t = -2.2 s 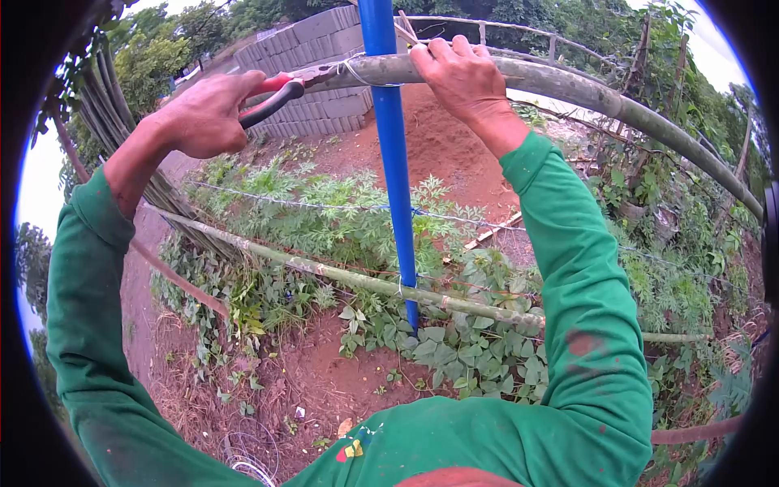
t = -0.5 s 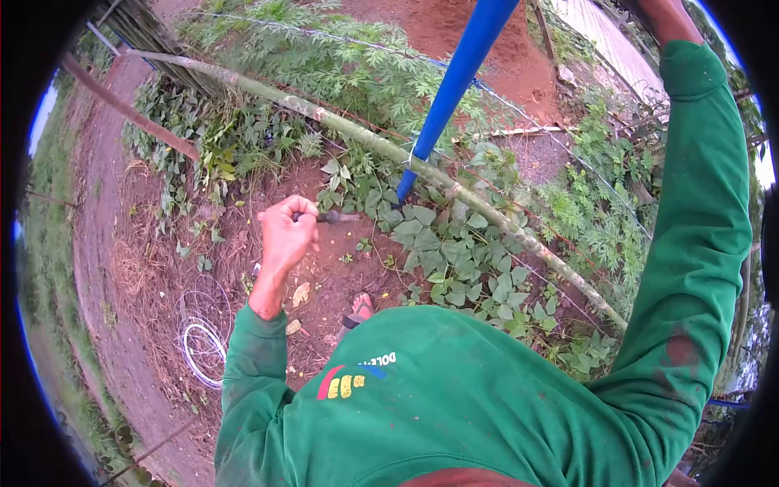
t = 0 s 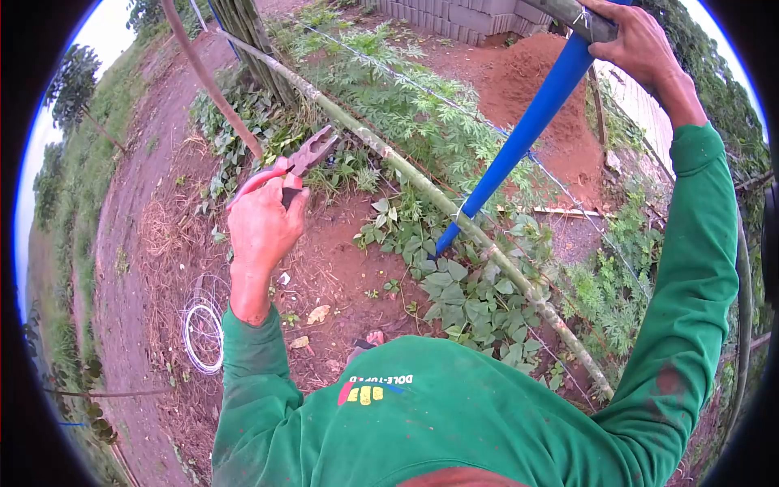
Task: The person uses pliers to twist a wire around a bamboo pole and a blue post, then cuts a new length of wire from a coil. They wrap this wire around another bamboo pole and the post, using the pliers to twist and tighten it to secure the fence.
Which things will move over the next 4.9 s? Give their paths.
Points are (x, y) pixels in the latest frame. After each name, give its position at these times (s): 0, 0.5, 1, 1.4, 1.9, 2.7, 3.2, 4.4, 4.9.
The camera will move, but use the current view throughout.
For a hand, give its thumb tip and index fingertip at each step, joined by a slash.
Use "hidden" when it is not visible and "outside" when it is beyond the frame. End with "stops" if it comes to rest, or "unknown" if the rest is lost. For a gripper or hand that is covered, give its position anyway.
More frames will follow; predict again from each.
red and black handled pliers: (290, 168) (263, 23) outside outside (577, 51) (559, 4) outside outside (536, 10)
left hand: (299, 194)/(281, 188) (281, 64)/(290, 39) outside outside (570, 100)/(572, 98) outside outside outside (500, 38)/(514, 21)
right hand: (599, 51)/(587, 1) (614, 51)/(598, 12) (606, 47)/(589, 2) (611, 50)/(593, 10) (613, 49)/outside outside (679, 114)/(680, 108) stops

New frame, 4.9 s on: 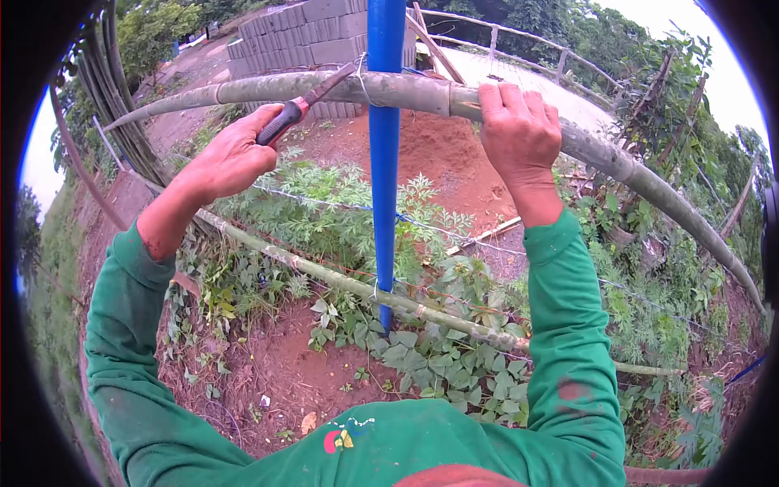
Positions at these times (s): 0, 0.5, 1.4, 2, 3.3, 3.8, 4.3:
red and black handled pliers: (296, 110) (262, 133) (318, 46) (307, 54) (258, 48) (312, 40) (335, 51)
left hand: (270, 164)/(286, 131) (228, 178)/(258, 135) (291, 30)/(320, 25) (269, 58)/(279, 46) (224, 45)/(258, 14) (288, 36)/outside (302, 44)/(312, 31)

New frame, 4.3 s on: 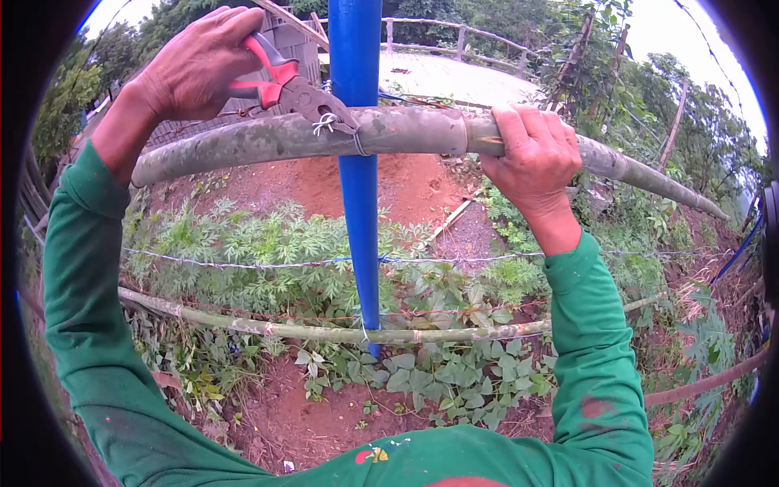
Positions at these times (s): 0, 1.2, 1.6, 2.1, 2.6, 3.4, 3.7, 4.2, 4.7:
red and black handled pliers: (280, 85) (243, 269) (218, 102) (278, 75) (252, 101) (285, 79) (283, 93) (288, 164) (398, 213)
left hand: (233, 82)/(245, 61) (253, 356)/(248, 293) (167, 122)/(210, 66) (243, 95)/(296, 23) (207, 124)/(214, 105) (265, 71)/(305, 9) (238, 97)/(231, 78) (251, 246)/(232, 250) (426, 240)/(415, 254)

